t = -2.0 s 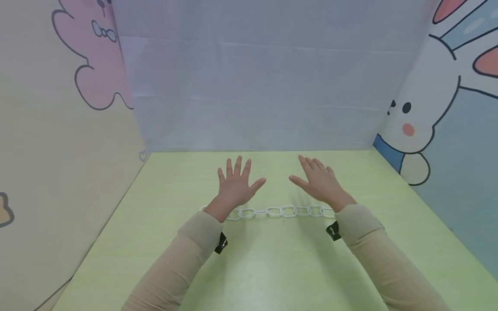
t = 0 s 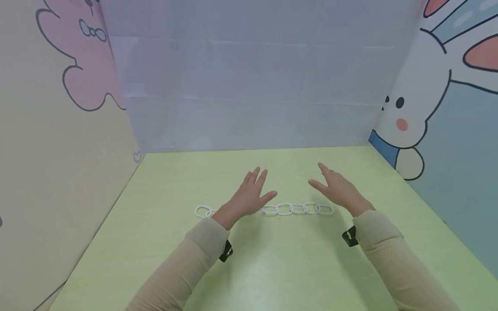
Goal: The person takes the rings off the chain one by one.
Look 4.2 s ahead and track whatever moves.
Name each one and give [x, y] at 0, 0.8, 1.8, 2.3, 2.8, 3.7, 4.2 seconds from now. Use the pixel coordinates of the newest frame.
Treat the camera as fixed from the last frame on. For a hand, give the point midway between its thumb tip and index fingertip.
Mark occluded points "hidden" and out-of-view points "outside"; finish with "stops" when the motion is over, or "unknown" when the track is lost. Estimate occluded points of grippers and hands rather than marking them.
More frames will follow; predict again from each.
right hand: [314, 171] [317, 180] [322, 194] [323, 199] [323, 204] [328, 213] [329, 215]

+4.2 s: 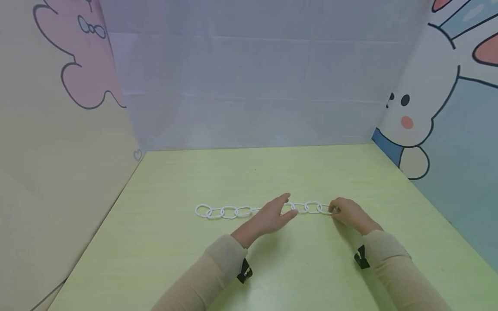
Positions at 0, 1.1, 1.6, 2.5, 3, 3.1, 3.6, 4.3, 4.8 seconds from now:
white plastic link chain: [254, 210] [258, 209] [258, 209] [257, 210] [254, 211] [254, 211] [250, 210] [246, 211] [244, 211]
white plastic ring: [326, 209] [327, 204] [325, 199] [317, 192] [311, 189] [310, 189] [304, 187] [297, 186] [292, 186]
left hand: [292, 201] [294, 205] [294, 206] [293, 205] [290, 201] [290, 201] [288, 198] [282, 196] [279, 195]
right hand: [330, 215] [327, 207] [325, 201] [318, 192] [313, 188] [312, 188] [307, 184] [301, 184] [296, 184]

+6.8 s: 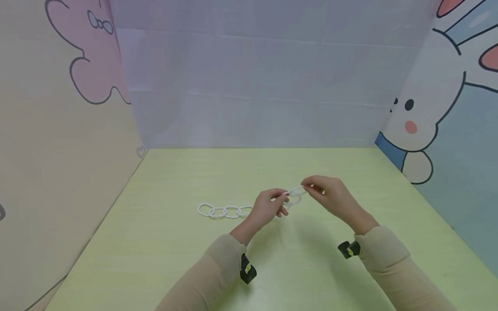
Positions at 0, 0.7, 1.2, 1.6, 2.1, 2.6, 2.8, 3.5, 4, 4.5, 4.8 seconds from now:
white plastic ring: [298, 190] [299, 193] [299, 194] [299, 196] [300, 197] [299, 198] stops

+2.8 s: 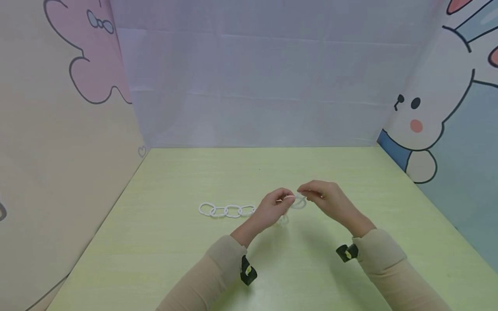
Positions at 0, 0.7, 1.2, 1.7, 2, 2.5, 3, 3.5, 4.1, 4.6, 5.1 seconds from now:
white plastic ring: [300, 200] [300, 202] [299, 202] [298, 203] [298, 203] [299, 203] [301, 202] [304, 201] [308, 199] [312, 199] [316, 200]
right hand: [300, 194] [300, 195] [299, 195] [298, 195] [298, 195] [299, 195] [301, 195] [303, 193] [307, 191] [312, 192] [317, 193]

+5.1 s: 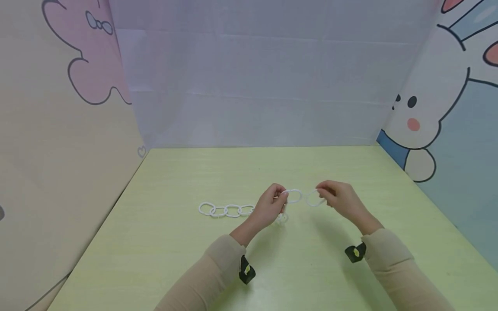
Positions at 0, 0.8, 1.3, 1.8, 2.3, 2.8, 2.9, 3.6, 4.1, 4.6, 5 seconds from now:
white plastic ring: [316, 199] [324, 201] [327, 205] [329, 209] [332, 212] [334, 213] [335, 213] stops
right hand: [317, 191] [325, 194] [328, 197] [331, 201] [333, 204] [336, 209] [336, 210] [338, 213] [339, 211] [338, 200] [332, 192]

